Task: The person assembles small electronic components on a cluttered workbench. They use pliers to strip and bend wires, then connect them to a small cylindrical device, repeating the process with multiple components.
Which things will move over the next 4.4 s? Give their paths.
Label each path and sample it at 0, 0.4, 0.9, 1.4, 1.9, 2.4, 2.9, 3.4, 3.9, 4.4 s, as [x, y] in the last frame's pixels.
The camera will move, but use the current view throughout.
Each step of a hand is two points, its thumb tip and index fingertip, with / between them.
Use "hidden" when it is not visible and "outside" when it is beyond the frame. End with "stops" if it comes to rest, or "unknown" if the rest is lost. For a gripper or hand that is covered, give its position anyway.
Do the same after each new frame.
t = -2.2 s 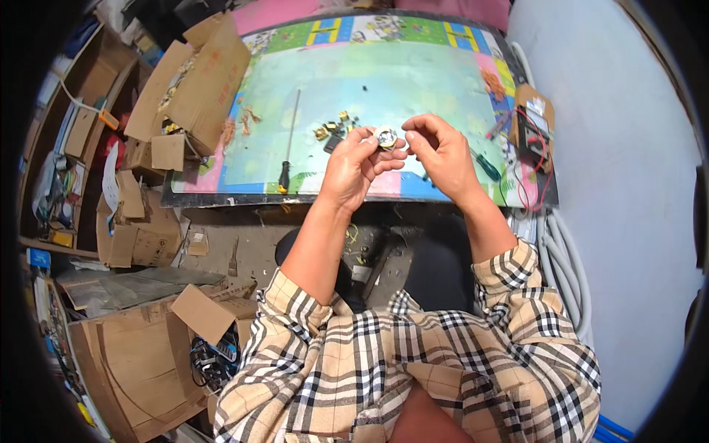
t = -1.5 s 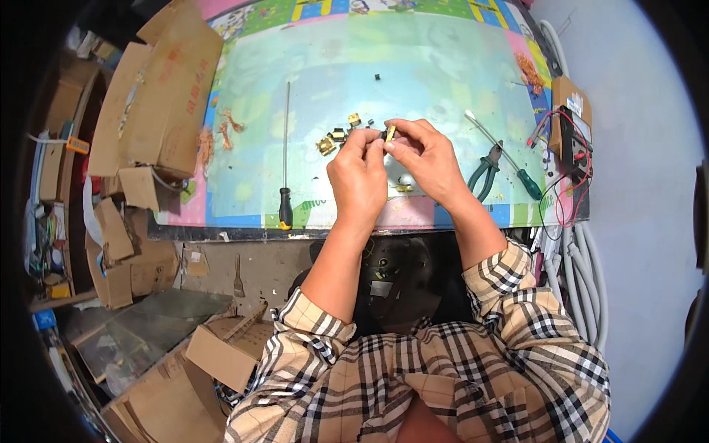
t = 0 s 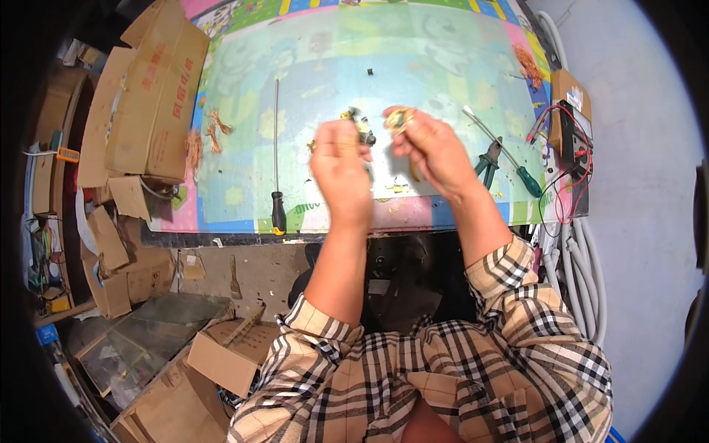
small round transformer coil with yellow tape: [398, 120] [410, 116] [394, 126] [387, 138] [382, 144] [398, 130] [388, 142] [384, 146] [389, 153] [394, 156]
left hand: [344, 124]/[357, 132] [405, 183]/[396, 187] [374, 140]/[371, 140] [374, 137]/[373, 136] [355, 128]/[358, 142] [339, 122]/[346, 140] [369, 131]/[373, 134] [383, 146]/[378, 137] [387, 152]/[383, 143] [391, 156]/[382, 131]
right hand: [410, 119]/[388, 112] [422, 119]/[398, 107] [403, 131]/[382, 119] [384, 148]/[386, 134] [395, 136]/[390, 134] [407, 124]/[402, 124] [398, 137]/[393, 135] [394, 140]/[391, 141] [417, 114]/[413, 123] [412, 119]/[412, 122]

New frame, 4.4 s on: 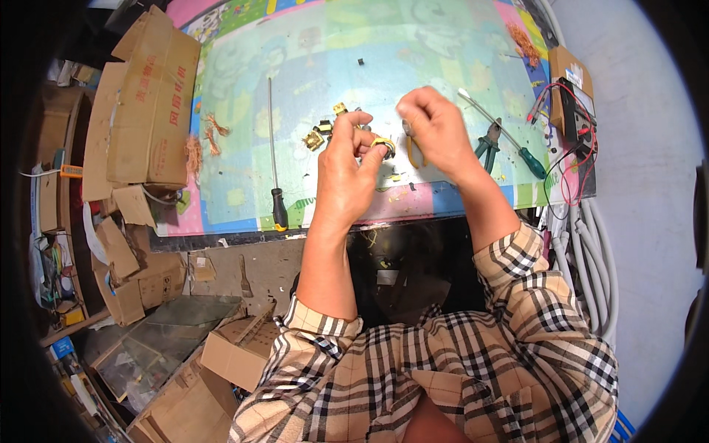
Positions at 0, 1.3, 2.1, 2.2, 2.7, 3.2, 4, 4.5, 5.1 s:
small round transformer coil with yellow tape: [383, 147] [380, 146] [380, 148] [380, 145] [389, 152] [380, 154] [386, 138] [386, 144] [421, 135]
left hand: [380, 148]/[369, 123] [380, 148]/[368, 130] [378, 146]/[364, 132] [379, 144]/[365, 131] [383, 152]/[371, 140] [380, 153]/[365, 137] [369, 144]/[368, 132] [366, 150]/[364, 151] [312, 144]/[311, 148]
right hand: [399, 109]/[400, 112] [392, 131]/[394, 129] [395, 139]/[395, 135] [397, 136]/[396, 132] [420, 111]/[419, 107] [394, 130]/[391, 128] [391, 125]/[387, 122] [386, 151]/[386, 141] [415, 146]/[419, 141]

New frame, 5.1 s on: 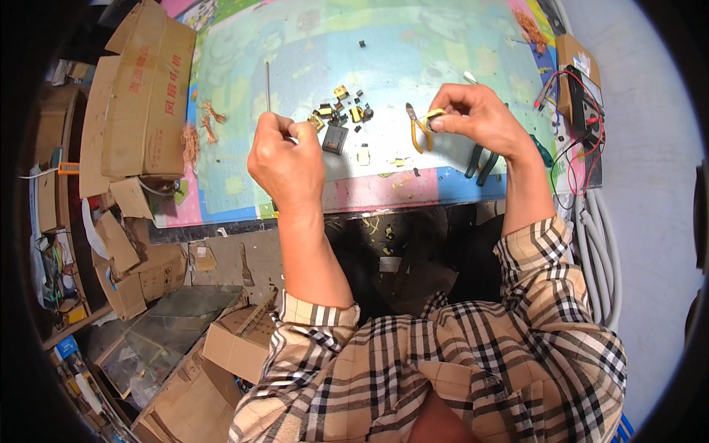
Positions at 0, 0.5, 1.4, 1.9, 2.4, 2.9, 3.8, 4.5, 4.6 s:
small round transformer coil with yellow tape: [433, 119] [414, 116] [423, 114] [411, 124] [410, 126] [408, 136] [420, 124] [422, 128] [420, 120]
left hand: [318, 125]/[317, 129] [389, 122]/[387, 117] [365, 116]/[364, 118] [383, 118]/[383, 114] [389, 119]/[391, 117] [373, 126]/[371, 129] [374, 120]/[371, 120] [325, 113]/[325, 118] [335, 119]/[331, 127]
right hand: [427, 129]/[431, 124] [414, 120]/[413, 115] [422, 118]/[420, 113] [410, 129]/[409, 121] [411, 133]/[404, 121] [410, 143]/[407, 132] [420, 130]/[418, 121] [422, 133]/[419, 126] [420, 126]/[419, 119]

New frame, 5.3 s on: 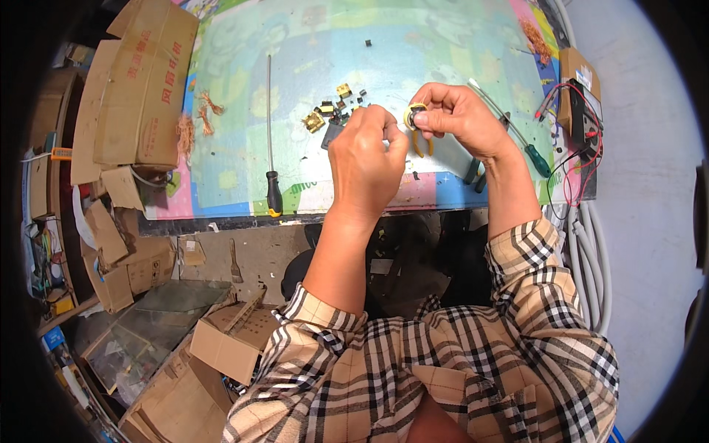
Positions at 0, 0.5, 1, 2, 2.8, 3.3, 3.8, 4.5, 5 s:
small round transformer coil with yellow tape: [414, 115] [411, 113] [431, 97] [415, 105] [394, 102] [395, 108] [417, 89] [386, 104] [389, 102]
left hand: [389, 127]/[386, 129] [380, 124]/[376, 126] [362, 116]/[360, 118] [357, 119]/[354, 127] [397, 120]/[391, 123] [371, 122]/[368, 128] [351, 123]/[349, 129] [381, 119]/[373, 104] [374, 118]/[369, 118]
right hand: [415, 119]/[410, 113] [414, 115]/[407, 113] [438, 95]/[430, 101] [430, 95]/[420, 99] [401, 98]/[406, 102] [399, 105]/[400, 110] [421, 86]/[423, 90] [395, 103]/[395, 111] [397, 98]/[395, 107]

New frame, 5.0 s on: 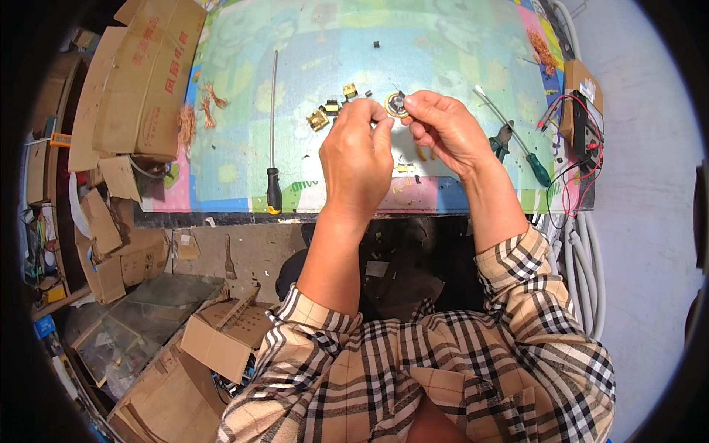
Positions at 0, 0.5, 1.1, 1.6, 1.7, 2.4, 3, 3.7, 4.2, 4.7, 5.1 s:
small round transformer coil with yellow tape: [398, 104] [382, 115] [382, 110] [387, 112] [387, 112] [378, 112] [410, 131] [376, 123] [351, 115] [354, 116] [324, 112]
left hand: [383, 118]/[378, 118] [375, 116]/[374, 111] [369, 116]/[370, 107] [373, 115]/[379, 110] [374, 115]/[379, 110] [369, 115]/[365, 111] [391, 130]/[368, 99] [372, 114]/[371, 111] [346, 113]/[347, 112] [349, 118]/[342, 112] [325, 116]/[319, 114]
right hand: [406, 100]/[404, 109] [409, 98]/[399, 107] [414, 101]/[415, 97] [404, 117]/[406, 113] [404, 117]/[407, 115] [411, 113]/[414, 109] [423, 101]/[417, 104] [442, 99]/[433, 100] [424, 110]/[416, 99] [420, 108]/[421, 103] [417, 120]/[418, 114]

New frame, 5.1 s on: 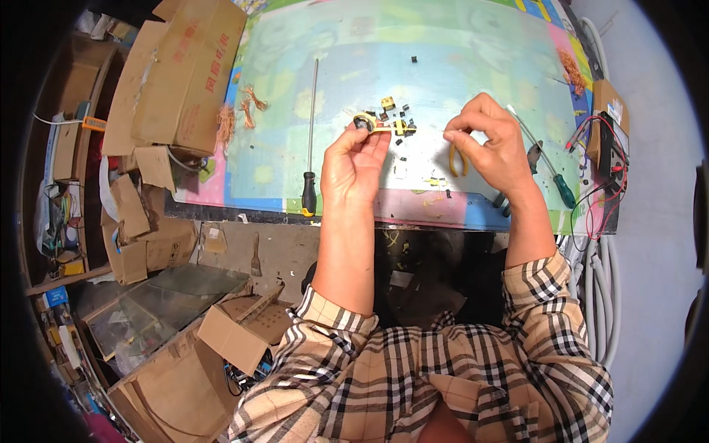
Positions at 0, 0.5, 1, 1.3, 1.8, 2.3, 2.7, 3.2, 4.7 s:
small round transformer coil with yellow tape: [363, 123] [394, 133] [366, 120] [363, 129] [398, 132] [406, 139] [401, 132] [389, 125] [352, 123]
left hand: [364, 128]/[359, 125] [397, 132]/[392, 124] [361, 119]/[361, 117] [361, 128]/[359, 119] [395, 131]/[383, 122] [400, 147]/[407, 124] [402, 133]/[397, 121] [388, 125]/[382, 116] [347, 122]/[348, 110]
right hand: [451, 137]/[452, 132] [474, 103]/[459, 107] [446, 138]/[450, 148] [442, 141]/[441, 137] [420, 147]/[419, 140] [437, 134]/[435, 133] [448, 135]/[446, 133] [441, 139]/[441, 139] [464, 129]/[463, 129]

